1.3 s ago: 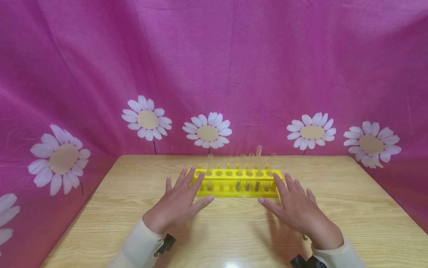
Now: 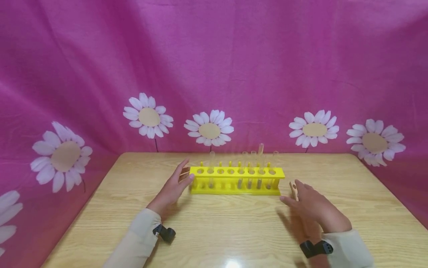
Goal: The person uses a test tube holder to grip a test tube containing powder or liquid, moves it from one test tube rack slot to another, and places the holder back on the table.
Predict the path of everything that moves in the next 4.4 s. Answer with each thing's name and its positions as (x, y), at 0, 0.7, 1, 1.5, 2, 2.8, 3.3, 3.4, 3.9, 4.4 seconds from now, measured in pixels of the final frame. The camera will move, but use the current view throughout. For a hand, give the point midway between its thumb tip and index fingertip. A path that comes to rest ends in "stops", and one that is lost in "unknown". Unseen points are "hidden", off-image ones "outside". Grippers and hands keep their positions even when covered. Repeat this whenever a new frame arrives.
wooden test tube holder: (295, 196) (295, 196) (295, 196) (293, 195) (293, 195) (296, 187) (299, 174) (300, 172) (290, 158) (260, 157)
right hand: (287, 186) (294, 200) (296, 202) (299, 203) (299, 203) (304, 196) (306, 184) (307, 181) (299, 165) (269, 168)

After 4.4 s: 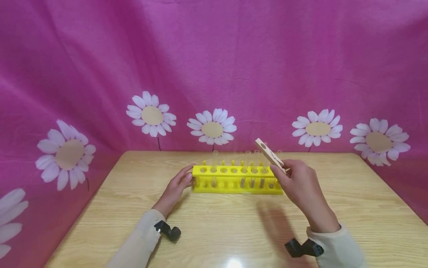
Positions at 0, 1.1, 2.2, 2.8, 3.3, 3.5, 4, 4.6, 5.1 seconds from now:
wooden test tube holder: (272, 156) (229, 156) (223, 162) (222, 169) (221, 170) (221, 171) (221, 172) (221, 173) (221, 168)
right hand: (272, 168) (232, 168) (228, 172) (228, 179) stops

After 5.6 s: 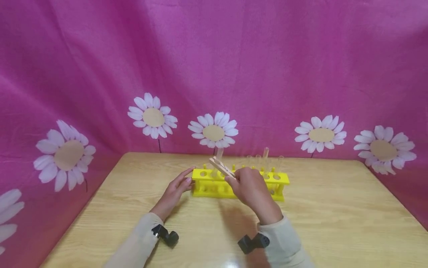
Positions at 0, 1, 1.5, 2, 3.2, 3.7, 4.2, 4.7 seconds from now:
wooden test tube holder: (224, 168) (229, 163) (239, 162) (239, 164) (233, 169) (233, 172) stops
glass test tube: (217, 163) (221, 157) (231, 156) (232, 158) (226, 164) (226, 167) (225, 169) (225, 171)
right hand: (231, 181) (235, 176) (242, 174) (243, 178) (238, 181) (238, 183) (238, 185) (238, 186)

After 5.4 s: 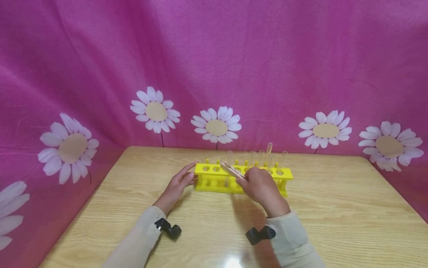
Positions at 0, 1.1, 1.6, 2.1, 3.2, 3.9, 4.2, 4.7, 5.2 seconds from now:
wooden test tube holder: (235, 172) (234, 172) (234, 169) (236, 163) (241, 153) (247, 154) (253, 158) (283, 158) (301, 157)
right hand: (241, 182) (240, 182) (241, 180) (241, 174) (245, 165) (250, 166) (257, 169) (285, 163) (303, 160)

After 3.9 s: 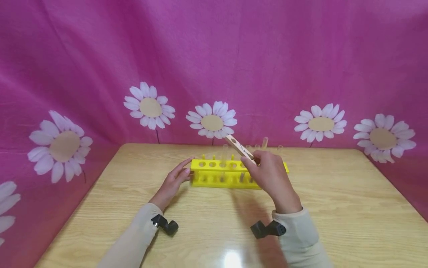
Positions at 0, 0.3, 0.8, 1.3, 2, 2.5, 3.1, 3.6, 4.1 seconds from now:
wooden test tube holder: (242, 150) (248, 154) (279, 153) (296, 151) (308, 159) (307, 172) (305, 186) (304, 190) (304, 189)
right hand: (246, 162) (253, 164) (280, 158) (298, 154) (312, 163) (308, 178) (308, 192) (307, 194) (305, 194)

